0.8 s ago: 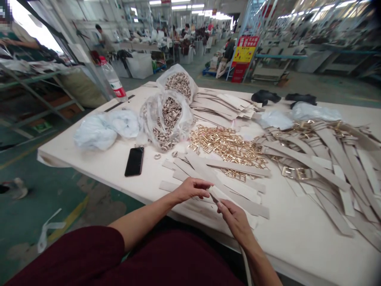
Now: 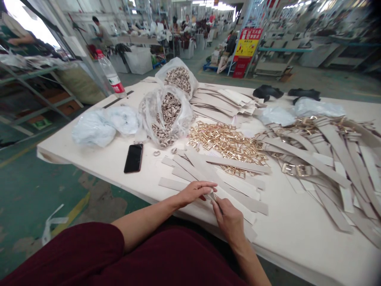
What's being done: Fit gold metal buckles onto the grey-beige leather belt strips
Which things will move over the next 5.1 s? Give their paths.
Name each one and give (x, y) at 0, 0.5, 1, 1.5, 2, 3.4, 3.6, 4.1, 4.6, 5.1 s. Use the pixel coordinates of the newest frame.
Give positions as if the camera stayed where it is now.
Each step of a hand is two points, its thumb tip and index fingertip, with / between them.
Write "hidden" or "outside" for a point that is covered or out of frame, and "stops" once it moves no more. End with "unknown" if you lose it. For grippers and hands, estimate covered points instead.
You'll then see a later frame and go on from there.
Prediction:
grey-beige leather belt strip: (225, 216) (219, 217) (217, 198) (221, 195) (225, 203) (237, 208) (244, 214) (249, 229) (252, 231) (246, 225)
gold metal buckle: hidden hidden hidden hidden hidden (216, 149) (226, 163) (232, 185) (243, 200) (237, 205)
left hand: (212, 190)/(217, 185) (213, 189)/(219, 188) (185, 158)/(187, 155) (205, 142)/(207, 143) (208, 140)/(209, 141) (212, 152)/(213, 151) (218, 168)/(221, 168) (222, 191)/(227, 193) (231, 183)/(231, 184) (236, 195)/(233, 195)
right hand: (214, 203)/(212, 199) (211, 204)/(212, 210) (215, 191)/(213, 196) (217, 188)/(216, 193) (220, 191)/(217, 194) (232, 193)/(227, 195) (241, 198)/(235, 199) (244, 213)/(235, 210) (243, 203)/(237, 202) (240, 207)/(234, 203)

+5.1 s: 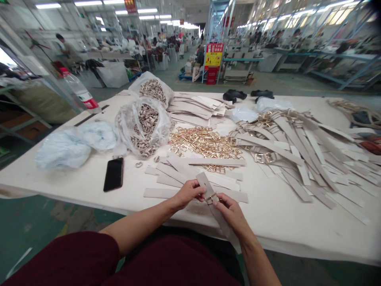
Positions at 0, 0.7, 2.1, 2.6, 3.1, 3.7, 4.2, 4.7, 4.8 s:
grey-beige leather belt strip: (220, 216) (217, 214) hidden hidden (202, 222) (176, 185) (178, 184) (180, 184) (179, 179)
gold metal buckle: (211, 199) (215, 198) hidden hidden (191, 206) (168, 181) (169, 179) stops
small beige keeper loop: (139, 164) (139, 164) (139, 164) (139, 164) (139, 164) (139, 164) (137, 171) (192, 183) (190, 181)
left hand: (209, 191)/(208, 191) (214, 206)/(216, 204) unknown

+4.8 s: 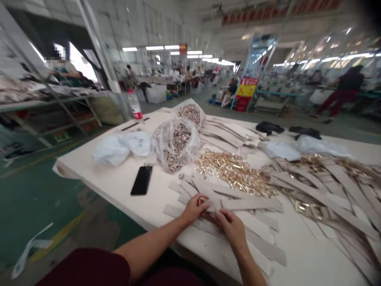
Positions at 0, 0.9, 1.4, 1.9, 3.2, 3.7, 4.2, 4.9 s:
grey-beige leather belt strip: (215, 210) (219, 221) (229, 224) (264, 229) outside outside outside outside
gold metal buckle: (204, 203) (211, 210) (223, 215) (239, 211) (236, 273) (236, 273) (284, 258) (368, 231)
small beige keeper loop: (218, 213) (216, 213) (227, 215) (245, 220) hidden hidden hidden hidden
left hand: (213, 210)/(211, 204) (216, 215)/(216, 209) (226, 214)/(230, 211) (252, 218)/(250, 213) outside/(245, 281) (247, 284)/(243, 279) outside (233, 245)/(241, 237)
right hand: (220, 218)/(219, 220) (213, 214)/(217, 211) (223, 217)/(224, 211) (263, 237)/(261, 219) outside outside outside outside

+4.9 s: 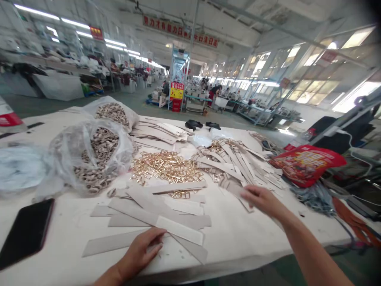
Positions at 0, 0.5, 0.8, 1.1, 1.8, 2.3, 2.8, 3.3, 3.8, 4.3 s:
grey-beige leather belt strip: (158, 221) (158, 221) (153, 226) (156, 236) (158, 244) (142, 265) (141, 258) (155, 237) (157, 240) (156, 235)
small beige keeper loop: hidden hidden hidden hidden hidden hidden hidden (80, 197) (80, 202) (128, 222)
left hand: (158, 247)/(165, 233) (153, 248)/(160, 237) (148, 251)/(155, 241) (144, 251)/(152, 244) (127, 256)/(138, 244) (127, 264)/(143, 234) (134, 244)/(135, 244) (83, 198)/(79, 195) (85, 206)/(83, 199) (126, 230)/(132, 214)
right hand: (243, 192)/(244, 198) (186, 196)/(183, 195) (155, 217)/(160, 210) (148, 229)/(151, 225) unknown

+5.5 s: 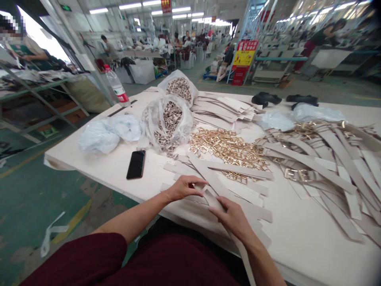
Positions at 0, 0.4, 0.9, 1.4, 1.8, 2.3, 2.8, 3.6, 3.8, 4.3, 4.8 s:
grey-beige leather belt strip: (233, 232) (225, 219) (224, 198) (226, 199) (230, 210) (228, 215) (235, 224) (243, 227) (240, 231) (236, 233) (225, 219)
gold metal buckle: hidden hidden hidden hidden (198, 164) (193, 169) (212, 172) (213, 177) (216, 190) (219, 207) (220, 202)
small beige keeper loop: (205, 189) (214, 198) (220, 190) hidden hidden hidden hidden hidden hidden hidden hidden
left hand: (204, 198)/(207, 181) (213, 199)/(215, 185) (200, 145)/(203, 144) (206, 143)/(208, 142) (194, 160)/(199, 161) (192, 170)/(191, 170) (209, 174)/(206, 171) (208, 180)/(207, 179) (212, 191)/(212, 190) (217, 203)/(219, 201) (218, 201)/(219, 202)
right hand: (211, 207)/(210, 199) (216, 198)/(215, 185) (222, 189)/(218, 188) (224, 189)/(220, 188) (227, 192)/(225, 189) (225, 194)/(224, 191) (229, 199)/(228, 193) (238, 213)/(236, 206) (232, 215)/(230, 207) (224, 205)/(223, 213) (223, 202)/(221, 212)

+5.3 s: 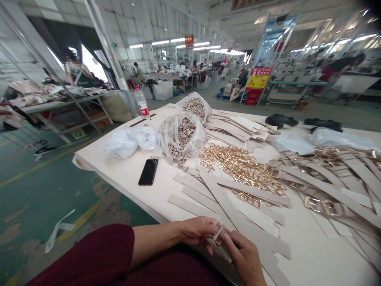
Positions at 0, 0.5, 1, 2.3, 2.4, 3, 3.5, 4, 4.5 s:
grey-beige leather belt strip: (224, 248) (218, 240) (213, 199) (202, 197) (203, 198) (204, 198) (206, 198) (206, 199) (209, 197)
gold metal buckle: (217, 234) (207, 219) (202, 191) (196, 192) (197, 193) (197, 193) (198, 193) (199, 194) (199, 190)
small beige keeper loop: hidden hidden hidden (183, 166) (186, 166) (189, 167) (192, 168) (193, 175) (210, 185)
left hand: (221, 231)/(226, 230) (214, 228)/(209, 222) (207, 196)/(208, 198) (201, 195)/(202, 195) (202, 195)/(202, 195) (202, 196)/(203, 195) (203, 196)/(204, 196) (203, 197)/(204, 196) (205, 194)/(204, 195)
right hand: (222, 235)/(228, 251) (216, 233)/(212, 238) (209, 197)/(213, 204) (185, 166)/(187, 167) (187, 166)/(188, 168) (190, 165)/(190, 169) (195, 168)/(195, 169) (196, 175)/(196, 176) (210, 184)/(211, 188)

